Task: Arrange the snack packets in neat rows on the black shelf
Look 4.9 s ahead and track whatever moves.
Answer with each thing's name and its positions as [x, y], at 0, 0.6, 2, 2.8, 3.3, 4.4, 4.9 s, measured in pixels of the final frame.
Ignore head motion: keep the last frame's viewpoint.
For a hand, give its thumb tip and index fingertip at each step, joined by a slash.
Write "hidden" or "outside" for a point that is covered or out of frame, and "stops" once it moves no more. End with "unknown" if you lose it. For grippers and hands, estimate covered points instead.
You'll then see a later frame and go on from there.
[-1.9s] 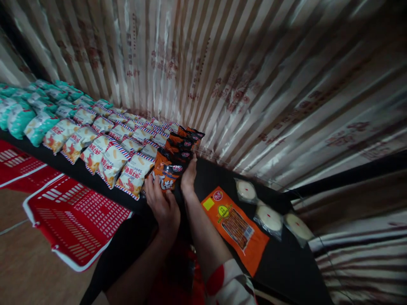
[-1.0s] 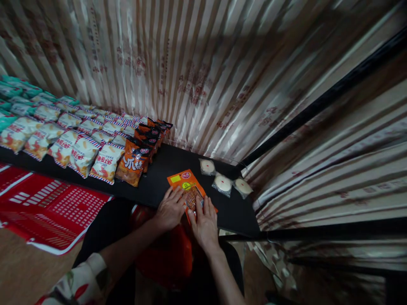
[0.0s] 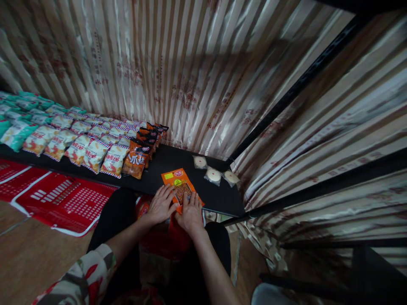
flat orange snack-stick packet: [181, 191] [174, 202] [168, 213] [166, 212] [167, 207] [172, 199] [172, 189]
left hand: [176, 204]/[178, 192] [165, 210]/[169, 201] [161, 215]/[161, 206] [165, 210]/[167, 203] [164, 209]/[170, 208] [169, 198]/[169, 195] [171, 179]/[172, 179]
right hand: [178, 212]/[187, 194] [179, 220]/[180, 203] [179, 213]/[176, 208] [167, 219]/[167, 208] [162, 223]/[164, 209] [171, 208]/[167, 202] [185, 192]/[189, 187]

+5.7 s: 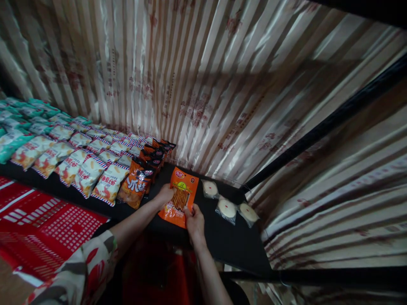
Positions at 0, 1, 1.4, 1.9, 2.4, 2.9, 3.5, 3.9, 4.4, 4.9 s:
flat orange snack-stick packet: [179, 197] [178, 174] stops
flat orange snack-stick packet: hidden hidden hidden hidden hidden hidden hidden [146, 263] [152, 265] [153, 272]
left hand: [177, 191]/[181, 188] [169, 178]/[169, 173] [168, 179]/[171, 174] [169, 182]/[172, 176] [168, 181]/[172, 176] [174, 187]/[178, 183] [172, 230]/[179, 220] [167, 269]/[173, 265] [158, 297]/[165, 277] [159, 304]/[169, 297]
right hand: [186, 207]/[185, 209] [184, 181]/[183, 182] [183, 178]/[182, 179] [183, 177]/[186, 175] [183, 179]/[185, 176] [182, 183]/[181, 179] [180, 221]/[173, 214] [175, 261]/[168, 259] [169, 279]/[171, 274] [172, 281]/[172, 276]

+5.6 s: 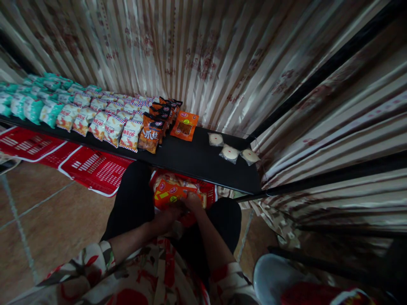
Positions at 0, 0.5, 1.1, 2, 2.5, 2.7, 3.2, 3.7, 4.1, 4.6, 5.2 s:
flat orange snack-stick packet: [174, 197] [179, 201] [181, 205] [185, 199] [183, 198] [185, 198] [191, 196] [191, 195] [184, 193] [180, 189] [173, 186]
left hand: [175, 218]/[185, 215] [178, 223]/[183, 225] [175, 218]/[176, 202] [173, 199]/[178, 191] [172, 184]/[177, 180] [174, 182]/[178, 175] [184, 187]/[189, 181] [188, 189]/[189, 179] [183, 185]/[187, 178] [184, 190]/[188, 182] [176, 178]/[179, 176]
right hand: [183, 198]/[185, 196] [182, 199]/[181, 199] [185, 198]/[181, 196] [192, 192]/[190, 192] [194, 190]/[189, 192] unknown

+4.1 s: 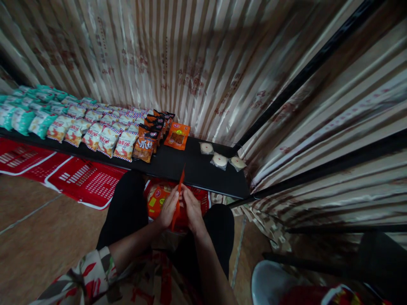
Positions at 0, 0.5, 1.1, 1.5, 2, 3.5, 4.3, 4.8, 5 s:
flat orange snack-stick packet: [179, 199] [175, 195] [168, 193] [169, 186] [172, 175] [177, 146] [178, 139] stops
left hand: [178, 192]/[181, 185] [179, 197]/[182, 189] [171, 185]/[174, 183] [168, 178]/[171, 178] [172, 168]/[175, 169] [173, 144]/[172, 139] stops
right hand: [185, 190]/[181, 185] [176, 195]/[175, 184] [174, 193]/[174, 183] [176, 190]/[177, 190] [182, 179]/[183, 181] [185, 149]/[186, 147] [185, 144]/[189, 141] stops

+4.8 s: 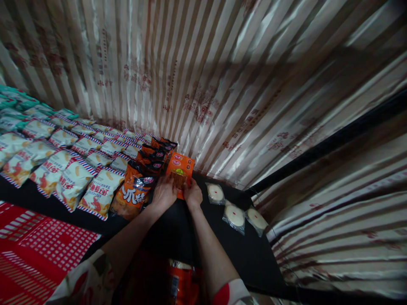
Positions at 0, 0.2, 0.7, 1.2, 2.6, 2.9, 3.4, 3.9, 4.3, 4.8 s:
left hand: [173, 188]/[174, 180] [173, 188]/[174, 181] [172, 189]/[174, 182] [173, 189]/[173, 181] [175, 192]/[175, 183] [178, 193]/[179, 185] [178, 217]/[184, 207] [172, 263]/[180, 254] outside/[168, 298] outside/[158, 290]
right hand: [186, 184]/[190, 180] [186, 183]/[190, 180] [185, 184]/[188, 180] [185, 186]/[186, 182] [187, 179]/[189, 174] [188, 182]/[190, 177] [188, 205]/[186, 197] [180, 254]/[170, 238] [168, 290]/[157, 277] [161, 294]/[160, 277]

